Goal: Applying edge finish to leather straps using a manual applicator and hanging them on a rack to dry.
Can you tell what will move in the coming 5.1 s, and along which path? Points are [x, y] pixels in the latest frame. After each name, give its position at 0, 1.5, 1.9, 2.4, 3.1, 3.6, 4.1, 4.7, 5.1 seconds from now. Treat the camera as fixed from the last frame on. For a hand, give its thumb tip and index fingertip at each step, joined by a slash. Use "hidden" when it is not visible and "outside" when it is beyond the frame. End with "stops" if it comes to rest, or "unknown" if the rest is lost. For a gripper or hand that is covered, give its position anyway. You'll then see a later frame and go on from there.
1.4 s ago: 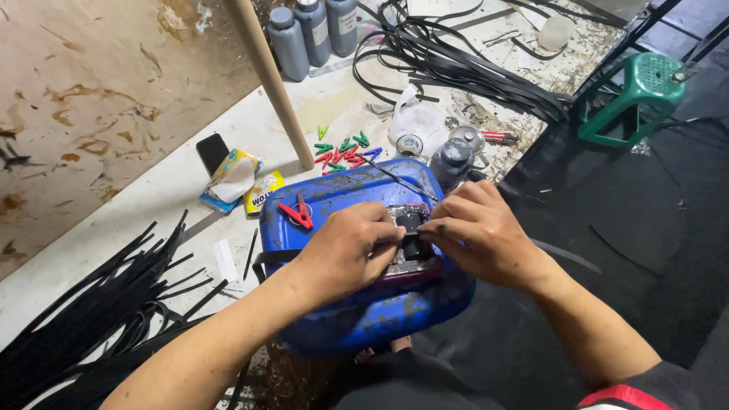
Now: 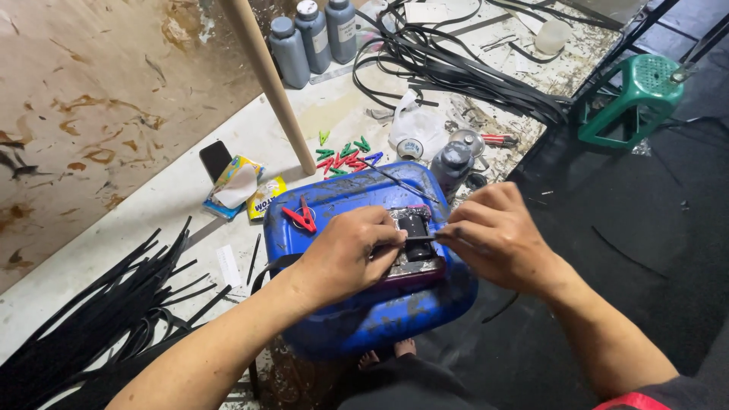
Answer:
right hand: [437, 235]/[444, 240] [448, 237]/[455, 238] [454, 238]/[460, 240] [444, 241]/[450, 238] [451, 237]/[459, 239] [460, 241]/[468, 240] [456, 239]/[463, 238] [426, 238]/[434, 241] [422, 237]/[429, 237]

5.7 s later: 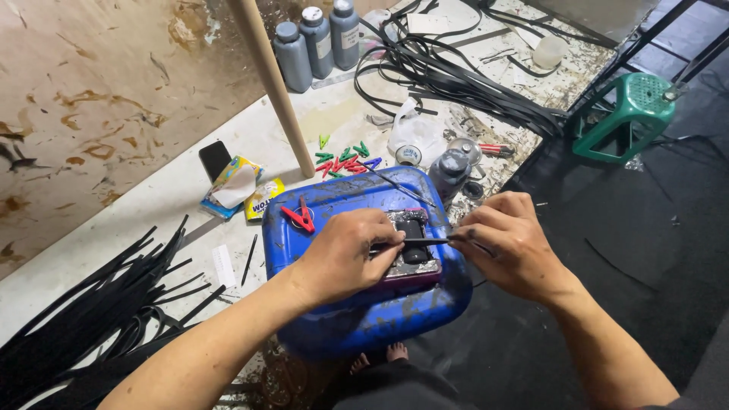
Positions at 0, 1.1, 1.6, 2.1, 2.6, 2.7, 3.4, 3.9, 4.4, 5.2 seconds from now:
black leather strap: [426, 241] [454, 240] [457, 236] [445, 232] [436, 230] [435, 230] [499, 250] [485, 285] [489, 333] outside
left hand: [397, 246]/[398, 247] [425, 228]/[423, 238] [421, 230]/[415, 240] [424, 241]/[431, 233] [419, 242]/[425, 236] [420, 243]/[426, 237] [399, 275]/[409, 241] [365, 312]/[329, 279] [441, 373]/[425, 358] outside
right hand: [450, 241]/[454, 241] [469, 241]/[477, 239] [465, 237]/[490, 232] [454, 222]/[480, 239] [453, 223]/[466, 245] [454, 225]/[464, 248] [507, 253]/[531, 271] [496, 295]/[516, 311] [496, 346]/[515, 353] outside

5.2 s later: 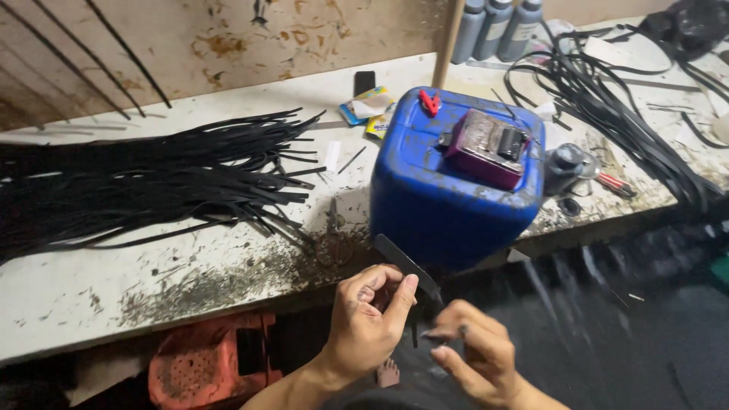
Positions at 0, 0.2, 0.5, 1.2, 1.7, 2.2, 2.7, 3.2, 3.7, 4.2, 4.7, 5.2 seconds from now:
black leather strap: [424, 280] [373, 295] [276, 338] [146, 405] [150, 407] [159, 401] [157, 400] outside outside outside outside outside
left hand: [414, 277]/[408, 302] [355, 295]/[350, 318] [222, 346]/[229, 373] outside outside outside outside outside outside outside outside outside
right hand: [435, 352]/[434, 336] [397, 326]/[364, 319] [323, 337]/[314, 355] [191, 391]/[192, 401] [187, 394]/[188, 399] [197, 389]/[194, 383] [222, 369]/[235, 391] [203, 394]/[197, 383] outside/[190, 405] outside [213, 395]/[216, 403] [214, 394]/[216, 404]

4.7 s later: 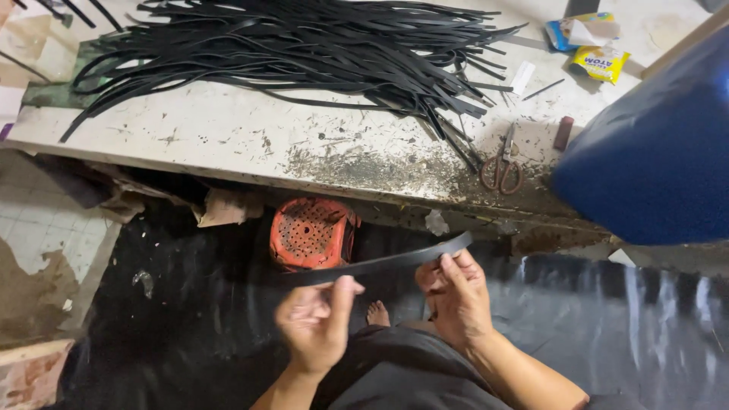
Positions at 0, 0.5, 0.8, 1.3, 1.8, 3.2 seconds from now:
black leather strap: [382, 263] [386, 274] [385, 274] [366, 276] [365, 281] [305, 303]
left hand: [346, 282]/[352, 289] [357, 289]/[365, 304] [373, 286]/[382, 300] [348, 292]/[355, 308] [365, 294]/[376, 305] [294, 315]/[297, 341]
right hand: [445, 258]/[443, 266] [450, 257]/[451, 265] [437, 265]/[428, 266] [444, 249]/[440, 248] [424, 263]/[420, 265] [414, 231]/[429, 239]

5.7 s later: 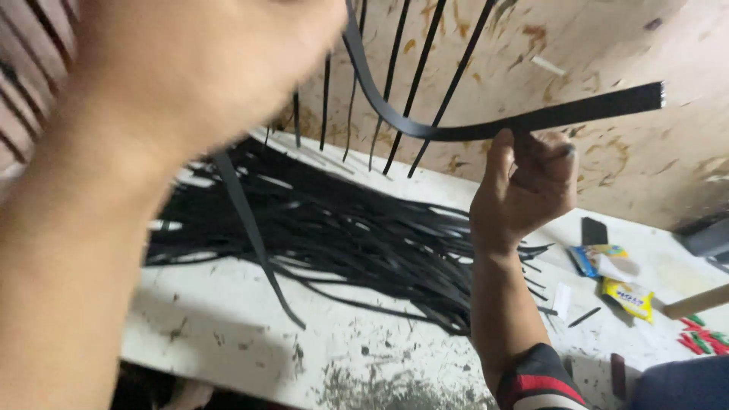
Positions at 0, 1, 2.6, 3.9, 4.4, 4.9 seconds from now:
black leather strap: [370, 91] outside outside outside outside outside

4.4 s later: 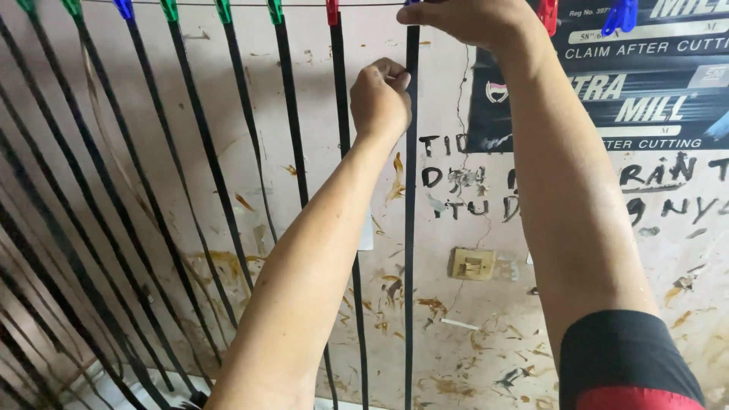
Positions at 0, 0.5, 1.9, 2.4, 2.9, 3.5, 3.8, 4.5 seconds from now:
black leather strap: [410, 216] [409, 214] [415, 215] [405, 219] [399, 218] [395, 225] [394, 228] [389, 229]
blue clothespin: hidden hidden [411, 15] [402, 16] [392, 17] stops
left hand: [402, 76]/[408, 82] [397, 73]/[405, 81] [398, 131]/[403, 120] [389, 163]/[395, 150] [385, 179]/[390, 163] [387, 192]/[384, 167] [386, 196]/[382, 168] [391, 200]/[384, 169]

